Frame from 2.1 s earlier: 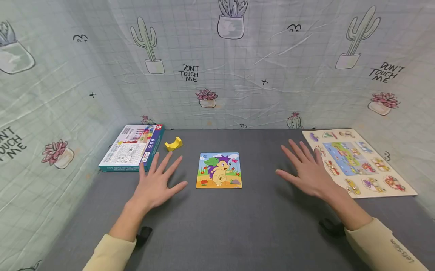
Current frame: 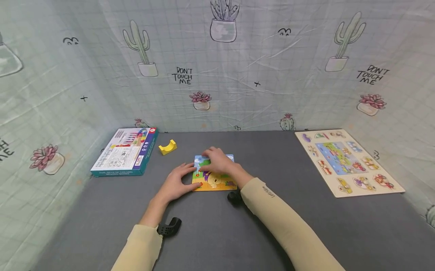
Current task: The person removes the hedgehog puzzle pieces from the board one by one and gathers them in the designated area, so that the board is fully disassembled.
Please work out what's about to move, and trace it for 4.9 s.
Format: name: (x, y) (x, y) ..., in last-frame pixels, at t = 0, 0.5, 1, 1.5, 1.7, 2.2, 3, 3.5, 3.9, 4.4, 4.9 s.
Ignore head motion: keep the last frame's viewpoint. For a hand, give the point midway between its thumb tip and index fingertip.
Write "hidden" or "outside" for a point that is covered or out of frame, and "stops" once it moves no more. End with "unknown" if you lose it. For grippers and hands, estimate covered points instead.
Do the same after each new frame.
blue sky and green leaf corner puzzle piece: (200, 161) (201, 161) (201, 161) (202, 160) (202, 159) (211, 152) (242, 152) stops
right hand: (198, 163) (198, 163) (198, 163) (200, 158) (200, 156) (209, 149) (240, 148) (240, 150) (240, 151) (240, 155) (239, 151)

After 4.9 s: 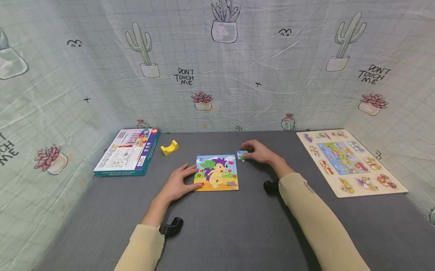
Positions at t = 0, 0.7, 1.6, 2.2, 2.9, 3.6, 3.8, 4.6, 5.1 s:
green leaf and purple spikes puzzle piece: (216, 160) (216, 160) (216, 160) (216, 160) (215, 159) (215, 159) (215, 159) (220, 155) (238, 150)
right hand: (241, 151) (225, 148) (212, 162) (212, 163) (212, 162) (212, 158) (212, 157) (219, 152) (237, 147)

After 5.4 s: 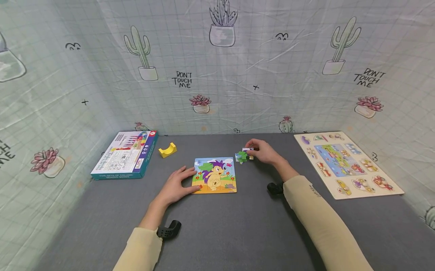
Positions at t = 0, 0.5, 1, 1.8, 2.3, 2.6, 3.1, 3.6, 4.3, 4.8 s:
green leaf and purple spikes puzzle piece: (247, 154) (255, 155) stops
right hand: (245, 150) (254, 152) (254, 153) (256, 156) (255, 153) (248, 149) (228, 157) (222, 165) (222, 163) (222, 160)

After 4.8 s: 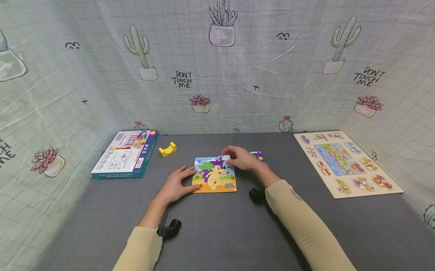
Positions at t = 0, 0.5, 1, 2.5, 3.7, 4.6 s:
blue sky and pink butterfly corner puzzle piece: (225, 160) (229, 156) (248, 152) (270, 155) stops
right hand: (222, 159) (227, 155) (247, 150) (270, 152) (264, 149) (213, 160)

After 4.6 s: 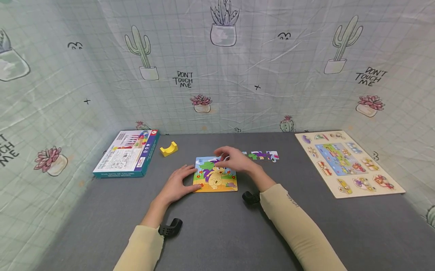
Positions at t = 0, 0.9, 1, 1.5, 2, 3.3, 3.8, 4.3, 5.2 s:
red flower and grass edge puzzle piece: (202, 174) (202, 173) (201, 174) (202, 172) (204, 171) (227, 161) (240, 164) (244, 167) (244, 169)
right hand: (214, 160) (203, 172) (203, 172) (203, 172) (203, 169) (229, 158) (241, 160) (245, 164) (245, 169)

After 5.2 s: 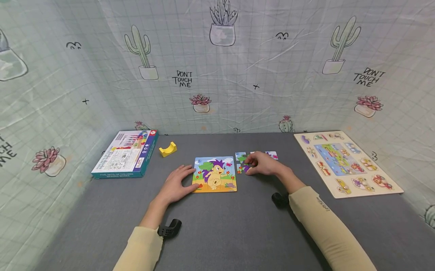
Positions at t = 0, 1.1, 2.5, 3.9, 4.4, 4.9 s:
yellow hedgehog body puzzle piece: (215, 174) (215, 174) (214, 173) (215, 168) (220, 166) (238, 162)
right hand: (245, 170) (238, 163) (212, 172) (210, 165) (216, 160) (235, 157)

